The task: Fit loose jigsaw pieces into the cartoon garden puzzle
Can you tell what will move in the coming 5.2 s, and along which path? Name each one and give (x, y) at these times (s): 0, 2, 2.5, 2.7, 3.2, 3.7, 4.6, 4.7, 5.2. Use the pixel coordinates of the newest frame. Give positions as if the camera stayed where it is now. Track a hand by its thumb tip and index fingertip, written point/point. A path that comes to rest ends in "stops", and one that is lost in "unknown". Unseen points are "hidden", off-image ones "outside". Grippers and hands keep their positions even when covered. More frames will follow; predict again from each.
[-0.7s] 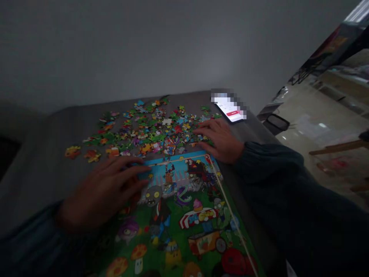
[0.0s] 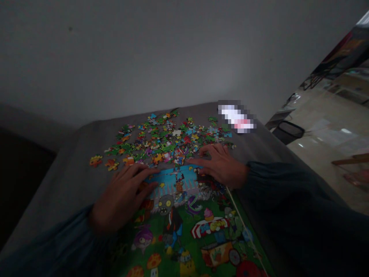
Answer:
right hand: (199, 170)/(187, 161) (204, 207)/(192, 203) (205, 229)/(190, 228) (209, 212)/(202, 213) (219, 225)/(203, 231) (204, 201)/(184, 194) (208, 163)/(200, 161) (209, 162)/(201, 160) (206, 158)/(202, 157)

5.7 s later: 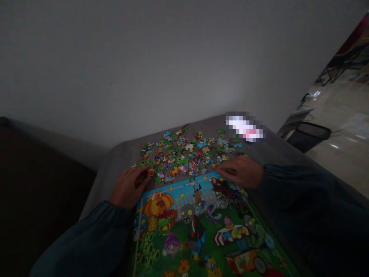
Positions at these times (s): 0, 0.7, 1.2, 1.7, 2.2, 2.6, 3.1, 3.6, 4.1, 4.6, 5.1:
cartoon garden puzzle board: (202, 235) (202, 235) (202, 235) (202, 235) (202, 235) (213, 228) (209, 215) (218, 227) stops
right hand: (219, 171)/(216, 172) (219, 172)/(216, 173) (245, 140)/(240, 138) (233, 155)/(227, 149) (224, 170)/(215, 168) (219, 171)/(214, 168) (217, 162)/(213, 161) (223, 170)/(220, 172) (235, 161)/(224, 166) (235, 160)/(223, 165) (225, 174)/(220, 174)

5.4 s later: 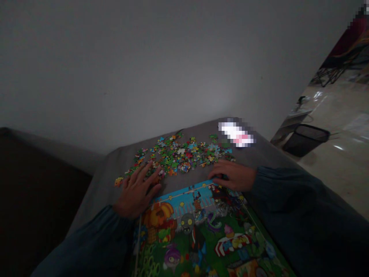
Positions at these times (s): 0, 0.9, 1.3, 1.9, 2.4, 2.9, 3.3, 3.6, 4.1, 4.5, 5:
orange jigsaw piece with white stripe: hidden (141, 182) (153, 211) (159, 213) (158, 209) (156, 206) (158, 210) (157, 206) stops
left hand: (157, 184)/(160, 169) (143, 184)/(142, 175) (152, 213)/(156, 199) (159, 221)/(162, 203) (158, 212)/(157, 205) (152, 209)/(159, 204) (156, 218)/(162, 208) (153, 215)/(162, 197) (159, 211)/(161, 194) (158, 212)/(160, 193) (159, 206)/(160, 191)

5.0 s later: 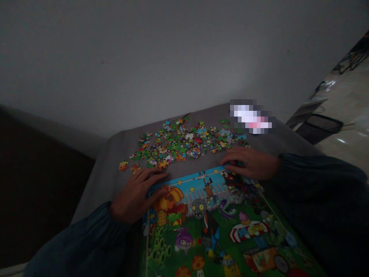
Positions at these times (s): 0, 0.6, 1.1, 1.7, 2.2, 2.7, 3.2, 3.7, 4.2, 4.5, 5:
orange-yellow jigsaw piece: (163, 164) (163, 164) (163, 164) (163, 164) (163, 164) (163, 164) (157, 189) (160, 205) (163, 197) (152, 178) (154, 176)
left hand: (168, 191)/(168, 176) (167, 194)/(168, 177) (166, 193)/(169, 174) (166, 192)/(169, 172) (165, 191)/(169, 171) (162, 171)/(162, 160) (159, 196)/(154, 188) (166, 230)/(156, 215) (164, 208)/(159, 196) (156, 187)/(144, 184) (159, 183)/(148, 183)

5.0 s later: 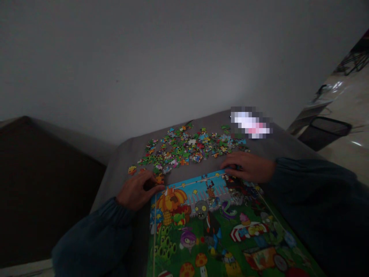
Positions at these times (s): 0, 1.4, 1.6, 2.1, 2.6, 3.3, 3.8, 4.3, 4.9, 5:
left hand: (165, 186)/(155, 186) (188, 165)/(187, 159) (189, 163)/(187, 161) (181, 160)/(186, 159) (180, 163)/(184, 142) (156, 195)/(163, 177) (164, 226)/(171, 204) (156, 221)/(170, 209) (159, 221)/(169, 212) (155, 219)/(170, 213)

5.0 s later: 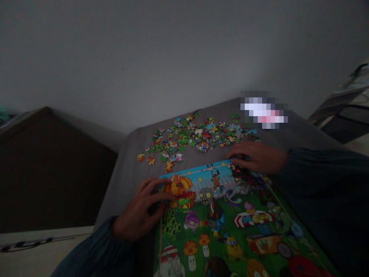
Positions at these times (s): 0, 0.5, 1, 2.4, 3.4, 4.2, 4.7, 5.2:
orange-yellow jigsaw piece: (170, 165) (170, 165) (170, 165) (170, 165) (170, 165) (168, 165) (168, 174) (177, 185)
left hand: (162, 202)/(175, 197) (166, 199)/(166, 191) (165, 197)/(165, 190) (163, 199)/(164, 190) (156, 162)/(157, 156) (170, 170)/(170, 162) (168, 172)/(166, 174) (175, 187)/(179, 183)

